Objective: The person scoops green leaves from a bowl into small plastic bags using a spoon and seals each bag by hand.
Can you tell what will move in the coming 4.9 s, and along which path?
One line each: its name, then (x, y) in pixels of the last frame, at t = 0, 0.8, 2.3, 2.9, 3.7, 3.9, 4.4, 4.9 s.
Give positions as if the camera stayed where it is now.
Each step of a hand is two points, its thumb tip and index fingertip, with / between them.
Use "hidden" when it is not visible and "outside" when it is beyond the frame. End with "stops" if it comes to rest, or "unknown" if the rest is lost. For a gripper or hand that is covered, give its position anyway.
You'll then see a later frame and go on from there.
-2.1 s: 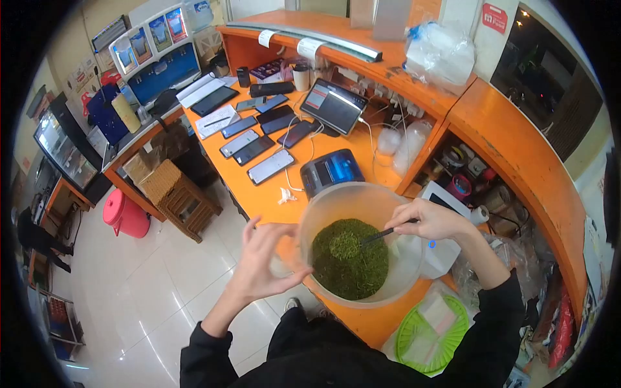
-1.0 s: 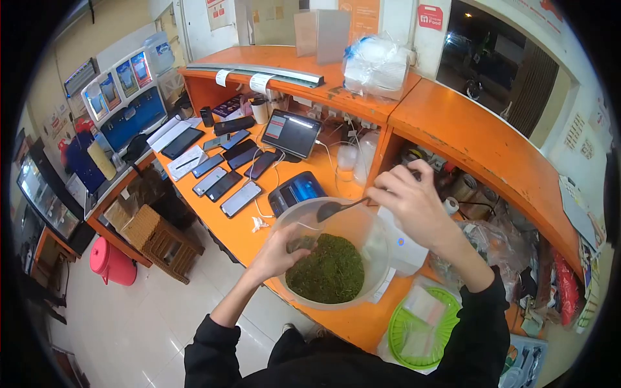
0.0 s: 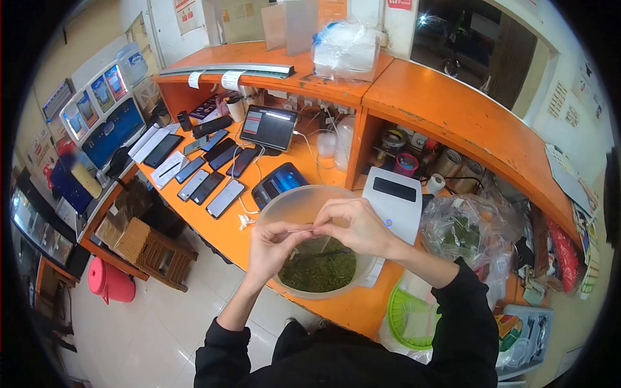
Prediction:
black spoon: (325, 254) (325, 254) (325, 254) (325, 254) hidden hidden hidden (300, 255)
small clear zip bag: hidden hidden (401, 295) (362, 287) (358, 256) (350, 252) (279, 257) (210, 289)
left hand: (306, 232)/(310, 227) (312, 262)/(306, 216) (393, 324)/(396, 289) (359, 297)/(357, 292) (340, 276)/(335, 279) (350, 291)/(346, 279) (293, 275)/(270, 238) (208, 304)/(194, 270)
right hand: (318, 231)/(318, 228) (481, 230)/(490, 220) (407, 290)/(416, 271) (360, 304)/(365, 291) (357, 280)/(356, 275) (346, 276)/(346, 261) (304, 241)/(308, 235) (317, 250)/(314, 247)

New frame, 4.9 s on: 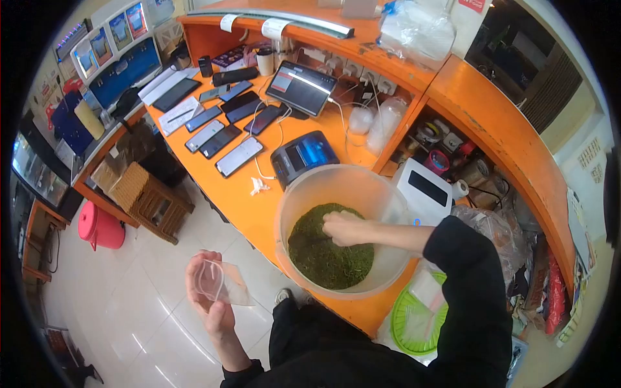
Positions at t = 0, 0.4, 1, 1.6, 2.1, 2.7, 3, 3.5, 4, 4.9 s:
black spoon: (318, 239) (321, 262) (337, 258) (345, 231) (371, 210) (372, 200) (359, 214) (347, 246) stops
small clear zip bag: (222, 282) (227, 278) (207, 283) (236, 256) (350, 225) (338, 220) (327, 233) (341, 239) (360, 249) (428, 254)
left hand: (220, 304)/(202, 253) (221, 292)/(206, 252) (197, 296)/(183, 257) (256, 266)/(234, 229) (362, 241)/(360, 204) (340, 237)/(346, 190) (332, 252)/(346, 220) (343, 224)/(346, 212) (359, 234)/(362, 229) (374, 253)/(381, 222)
right hand: (338, 237)/(335, 233) (343, 262)/(337, 261) (359, 249)/(343, 252) (374, 227)/(356, 226) (412, 219)/(396, 208) (428, 216)/(420, 205) (404, 220)/(383, 207) (368, 222)/(367, 215) (380, 240)/(381, 233) (456, 249)/(450, 242)

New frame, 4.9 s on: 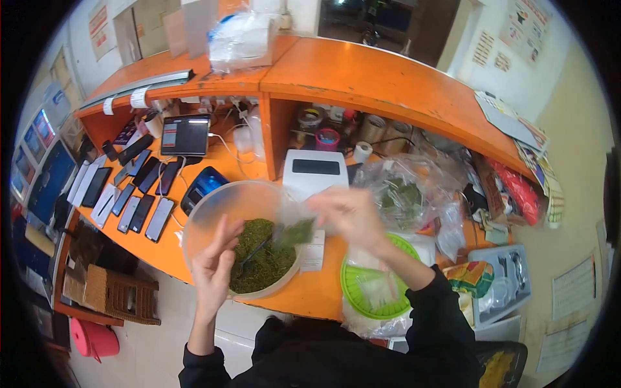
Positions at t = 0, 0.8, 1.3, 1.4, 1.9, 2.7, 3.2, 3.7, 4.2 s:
black spoon: (252, 253) (252, 253) (252, 253) (252, 253) (252, 253) (252, 253) (252, 253) (231, 245) (245, 260)
small clear zip bag: hidden (396, 286) (284, 252) (268, 247) (223, 260) (206, 244) (158, 283) (148, 321) (148, 326)
left hand: (232, 245)/(229, 218) (238, 264)/(244, 251) (301, 284)/(303, 262) (283, 278)/(282, 259) (253, 274)/(248, 274) (239, 276)/(216, 249) (184, 292)/(147, 263) (132, 334)/(141, 300) (133, 335)/(137, 306)
right hand: (323, 208)/(311, 205) (403, 274)/(406, 271) (303, 269)/(294, 253) (289, 268)/(276, 249) (258, 275)/(249, 266) (235, 260)/(225, 242) (227, 246)/(225, 237) (255, 245)/(255, 244) (264, 247)/(260, 254)

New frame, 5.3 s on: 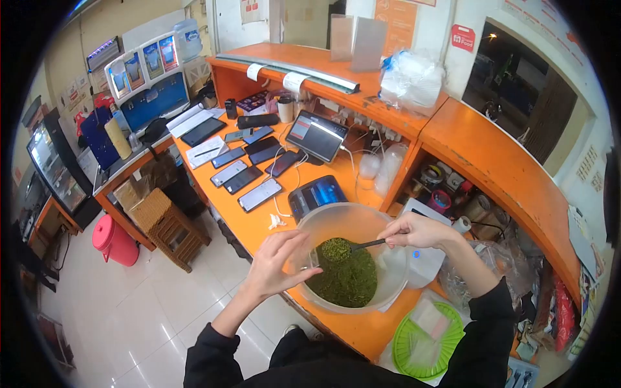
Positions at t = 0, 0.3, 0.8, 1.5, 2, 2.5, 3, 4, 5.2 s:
black spoon: (359, 246) (371, 241) (378, 227) (360, 258) (349, 274) stops
small clear zip bag: (303, 258) (348, 251) (350, 239) (334, 239) (348, 238) (352, 249) (352, 262) (373, 274) (368, 285)
left hand: (315, 271)/(304, 235) (359, 265)/(357, 230) (358, 253)/(359, 213) (338, 264)/(346, 246) (341, 235)/(345, 232) (364, 249)/(364, 234) (359, 254)/(362, 242) (367, 263)/(370, 259) (364, 275)/(368, 273)
right hand: (389, 244)/(378, 241) (397, 242)/(385, 239) (415, 231)/(405, 220) (370, 233)/(366, 224) (375, 227)/(370, 224) (376, 231)/(374, 228) (374, 250)/(373, 245) (382, 270)/(382, 264) (381, 281)/(382, 280)

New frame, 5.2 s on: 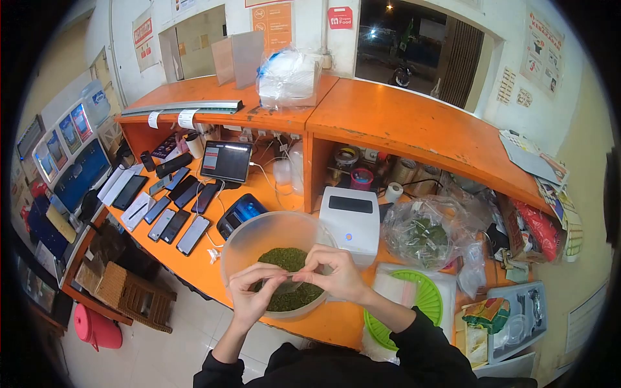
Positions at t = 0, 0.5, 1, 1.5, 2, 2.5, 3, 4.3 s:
small clear zip bag: (288, 284) (357, 235) hidden hidden hidden hidden hidden hidden
small clear zip bag: hidden hidden hidden (417, 313) (314, 279) (301, 265) (275, 288) (206, 295)
left hand: (280, 277)/(284, 273) (247, 268)/(263, 259) (256, 280)/(260, 291) (259, 281)/(261, 259) (313, 310)/(311, 289) (302, 298)/(303, 289) (303, 306)/(300, 304) (227, 305)/(195, 279)
right hand: (298, 277)/(299, 275) (394, 227)/(387, 227) (414, 305)/(423, 299) (428, 299)/(431, 294) (318, 303)/(313, 271) (307, 308)/(306, 282) (310, 304)/(305, 295) (238, 251)/(235, 247)

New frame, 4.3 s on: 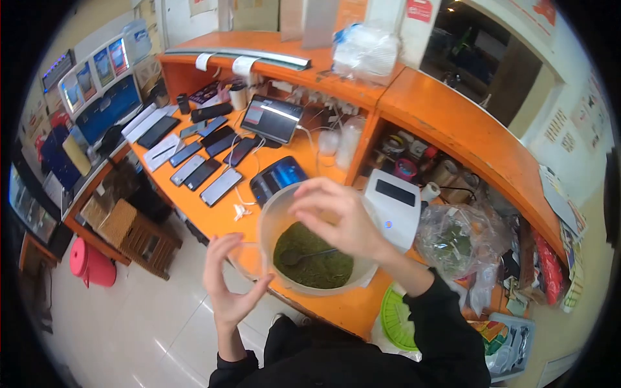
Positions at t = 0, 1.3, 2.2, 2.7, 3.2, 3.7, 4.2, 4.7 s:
black spoon: (310, 255) (318, 251) (324, 266) (324, 235) (339, 215) (336, 206) (356, 194) (327, 258)
small clear zip bag: (248, 261) (206, 284) (218, 271) (254, 252) (311, 223) (306, 224) (299, 238) (304, 238)
left hand: (269, 276)/(240, 241) (217, 291)/(194, 271) (226, 277)/(208, 254) (269, 261)/(254, 230) (324, 235)/(325, 210) (307, 232)/(303, 194) (300, 237)/(301, 206) (311, 235)/(311, 217)
right hand: (303, 217)/(300, 212) (337, 245)/(324, 249) (344, 253)/(331, 256) (352, 230)/(334, 228) (376, 218)/(364, 207) (374, 212)/(364, 197) (390, 198)/(374, 186) (325, 221)/(323, 218)

